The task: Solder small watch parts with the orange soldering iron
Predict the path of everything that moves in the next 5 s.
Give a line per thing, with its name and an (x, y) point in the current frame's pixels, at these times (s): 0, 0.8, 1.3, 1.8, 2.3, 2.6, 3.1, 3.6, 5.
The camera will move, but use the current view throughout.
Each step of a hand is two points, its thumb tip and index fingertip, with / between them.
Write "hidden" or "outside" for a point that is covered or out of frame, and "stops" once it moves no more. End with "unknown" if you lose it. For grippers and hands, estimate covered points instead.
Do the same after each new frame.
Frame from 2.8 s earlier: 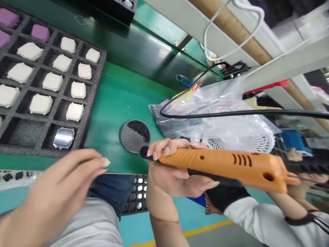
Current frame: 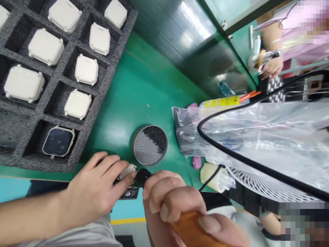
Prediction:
orange electric tool with black tip: hidden (270, 242) (244, 244) (208, 221) (190, 217) (197, 222) (262, 241) (249, 229) (194, 217)

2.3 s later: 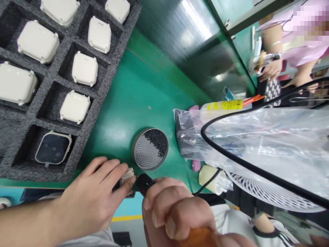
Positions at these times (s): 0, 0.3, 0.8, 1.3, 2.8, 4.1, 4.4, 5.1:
orange electric tool with black tip: (198, 239) outside outside outside (204, 242) outside outside outside
right hand: (233, 238)/(176, 240) outside/(175, 233) unknown

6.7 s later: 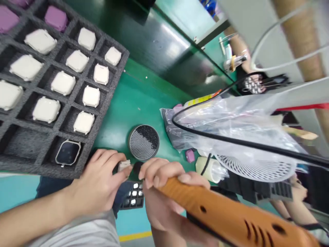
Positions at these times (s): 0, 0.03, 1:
orange electric tool with black tip: (221, 211) (228, 217) (182, 173)
white smartwatch case: (124, 165) (124, 166) outside
left hand: (119, 177)/(131, 170) (119, 176)/(131, 170) outside/(14, 173)
right hand: (225, 229)/(187, 181) (230, 244)/(191, 183) unknown

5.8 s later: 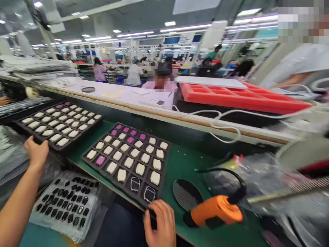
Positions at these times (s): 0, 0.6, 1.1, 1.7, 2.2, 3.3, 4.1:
orange electric tool with black tip: (212, 211) (208, 206) (244, 229) (283, 246) (266, 219) (236, 210) (233, 211)
white smartwatch case: (122, 176) (122, 176) (122, 176) (121, 162) hidden (172, 214) (177, 217)
gray foam tray of white and purple watches: (129, 158) (129, 155) (131, 149) (137, 146) stops
right hand: (150, 210)/(149, 206) (199, 218)/(214, 206) (230, 227)/(222, 205) outside/(245, 224) (249, 221)/(238, 207) (238, 213)/(221, 199) (237, 210)/(219, 198)

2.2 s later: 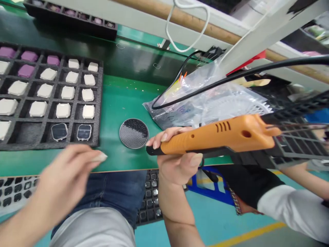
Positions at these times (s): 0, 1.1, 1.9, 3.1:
orange electric tool with black tip: (211, 139) (180, 139) (175, 141) (146, 150)
right hand: (197, 154)/(181, 134) (184, 148)/(164, 131) (182, 141)/(162, 131) (146, 144)/(137, 156)

